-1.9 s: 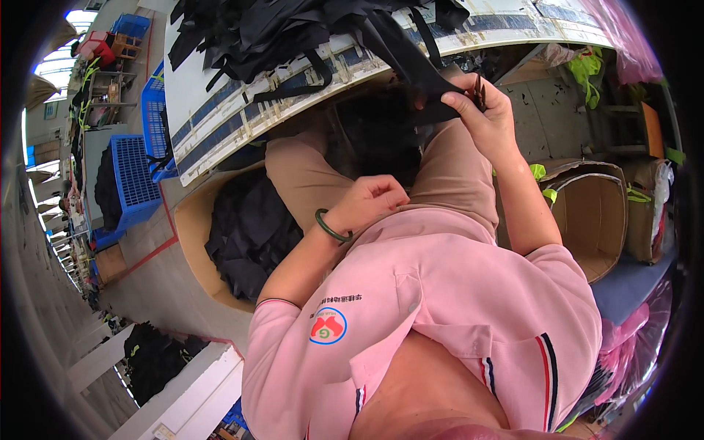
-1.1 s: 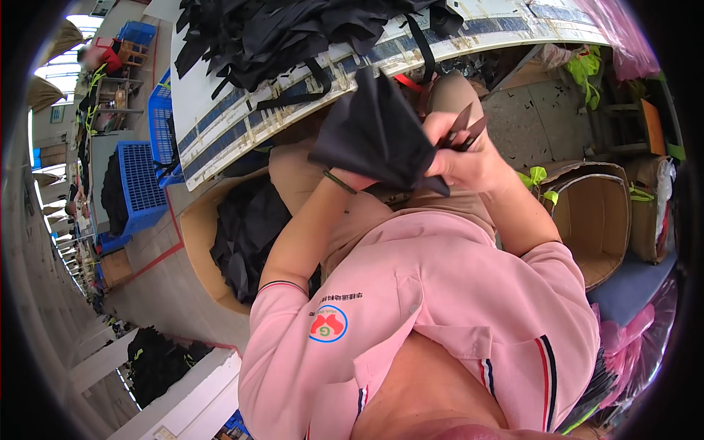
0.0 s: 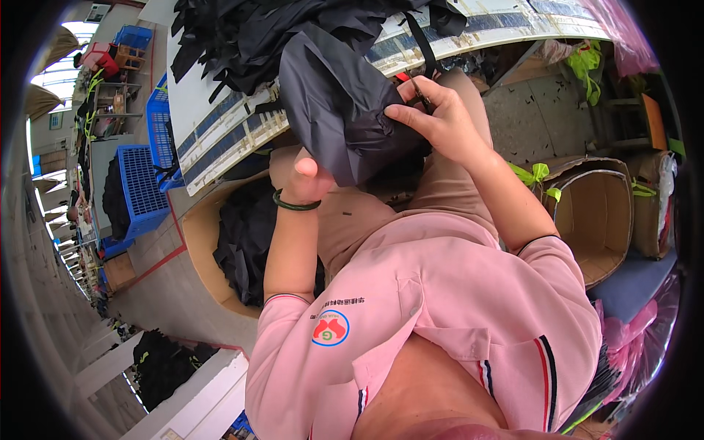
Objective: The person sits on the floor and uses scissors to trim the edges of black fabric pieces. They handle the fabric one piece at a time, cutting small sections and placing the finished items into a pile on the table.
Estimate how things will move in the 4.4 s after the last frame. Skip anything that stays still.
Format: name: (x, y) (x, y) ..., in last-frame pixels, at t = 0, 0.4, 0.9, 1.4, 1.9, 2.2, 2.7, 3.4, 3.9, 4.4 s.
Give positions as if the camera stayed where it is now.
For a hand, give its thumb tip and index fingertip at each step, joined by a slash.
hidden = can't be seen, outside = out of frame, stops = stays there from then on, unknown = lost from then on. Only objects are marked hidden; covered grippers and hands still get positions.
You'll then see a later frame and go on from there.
small thread scissors: (421, 97) (442, 85) (443, 88) (440, 103) (407, 129) (429, 115) (420, 116) (412, 97) (395, 105) (390, 132)
black fabric piece with strap: (343, 108) (355, 102) (353, 104) (379, 121) (370, 142) (367, 155) (392, 173) (387, 154) (387, 169) (361, 140)
left hand: (303, 160)/(343, 108) (304, 128)/(318, 109) (281, 123)/(286, 119) (393, 152)/(375, 123) (376, 159)/(366, 142) (354, 155)/(362, 144) (390, 147)/(391, 125) (372, 143)/(362, 132) (377, 149)/(369, 140) (350, 132)/(342, 122)
right hand: (390, 112)/(403, 104) (406, 101)/(414, 103) (407, 106)/(420, 112) (397, 124)/(406, 122) (392, 145)/(392, 119) (398, 151)/(405, 142) (388, 141)/(392, 136) (382, 120)/(379, 118) (385, 127)/(378, 133) (390, 147)/(398, 161)

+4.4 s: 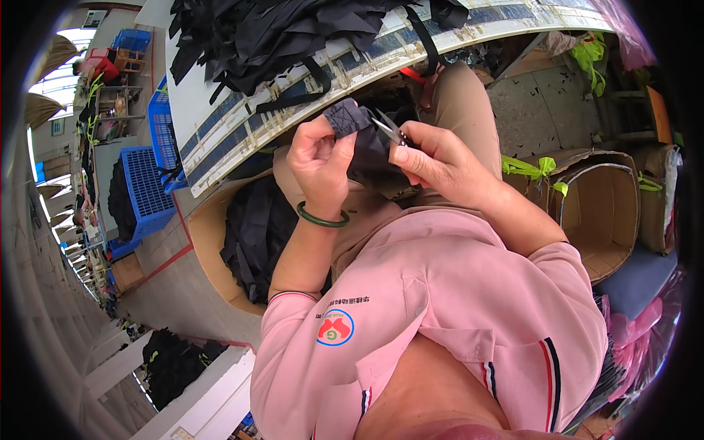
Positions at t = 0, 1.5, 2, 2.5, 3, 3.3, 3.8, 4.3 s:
small thread scissors: (393, 132) (389, 133) (399, 134) (399, 138) (403, 141) (405, 148) (398, 167) (396, 175)
black fabric piece with strap: (363, 141) (381, 147) (375, 171) (375, 174) (376, 179) (364, 189) (360, 198) (357, 202)
left hand: (352, 133)/(342, 123) (377, 145)/(362, 137) (364, 148)/(360, 132) (367, 154)/(363, 138) (374, 164)/(373, 149) (362, 169)/(366, 155) (361, 180)/(373, 171) (364, 188)/(377, 182)
right hand: (392, 148)/(401, 161) (378, 152)/(402, 155) (394, 159)/(420, 154) (397, 166)/(421, 152) (402, 164)/(424, 155) (409, 179)/(427, 159) (407, 199)/(420, 168) (403, 200)/(424, 177)

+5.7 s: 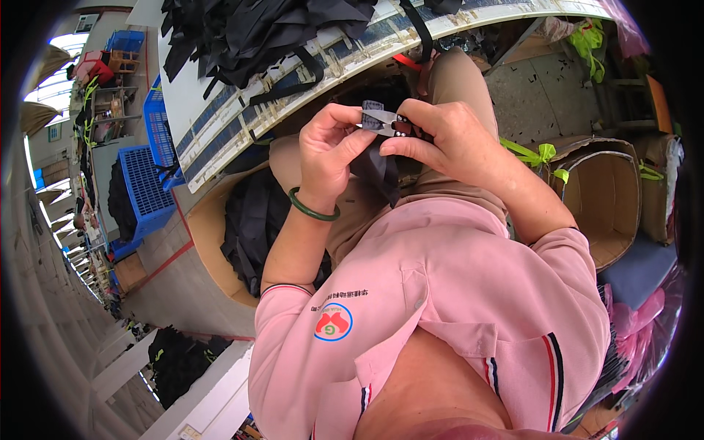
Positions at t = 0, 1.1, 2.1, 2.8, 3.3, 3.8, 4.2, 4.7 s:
small thread scissors: (389, 123) (409, 76) (401, 88) (417, 45) (409, 40) (423, 32) (393, 29) (385, 20)
heap of black fabric pieces: (266, 30) (266, 30) (266, 30) outside outside outside outside outside
left hand: (371, 131)/(367, 117) (285, 239)/(281, 234) (338, 124)/(331, 116) (283, 7)/outside outside outside (326, 42)/(324, 23) outside
right hand: (387, 152)/(417, 132) (406, 90)/(420, 79) (382, 96)/(386, 99) (401, 46)/(399, 54) (392, 39)/(391, 49) (403, 29)/(401, 35) (374, 25)/(365, 17) (370, 16)/(366, 5)

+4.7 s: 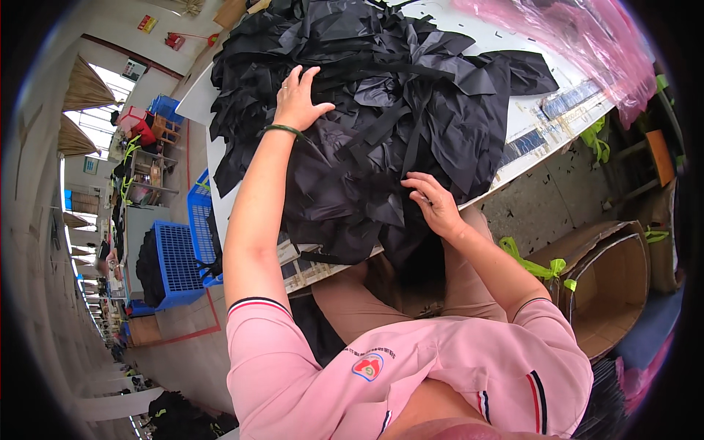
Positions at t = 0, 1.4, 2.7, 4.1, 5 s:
small thread scissors: (425, 198) (446, 231) hidden (440, 313) (445, 311)
black fabric piece with strap: hidden hidden (661, 132) (384, 327) (401, 337)
left hand: (330, 106)/(318, 68) (379, 237)/(365, 179) (361, 175)/(329, 136) (383, 326)/(379, 306) (401, 334)/(400, 322)
right hand: (413, 193)/(409, 181) (456, 227)/(448, 220) unknown

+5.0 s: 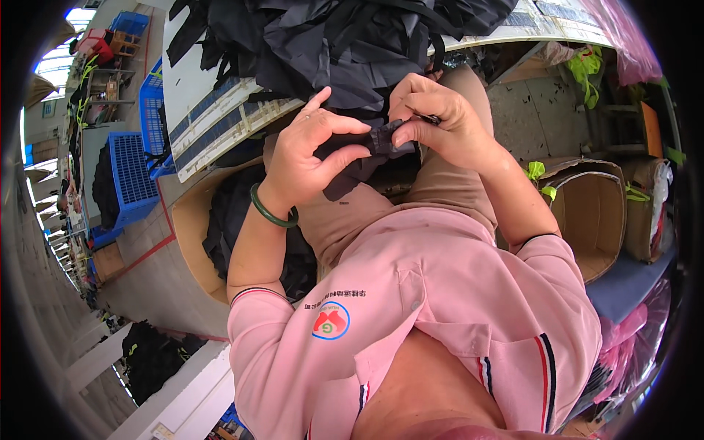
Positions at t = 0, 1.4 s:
small thread scissors: (427, 117) (414, 97)
black fabric piece with strap: (365, 152) (387, 142)
left hand: (365, 151)/(364, 125) (377, 143)/(373, 135)
right hand: (394, 142)/(395, 123) (385, 117)/(383, 117)

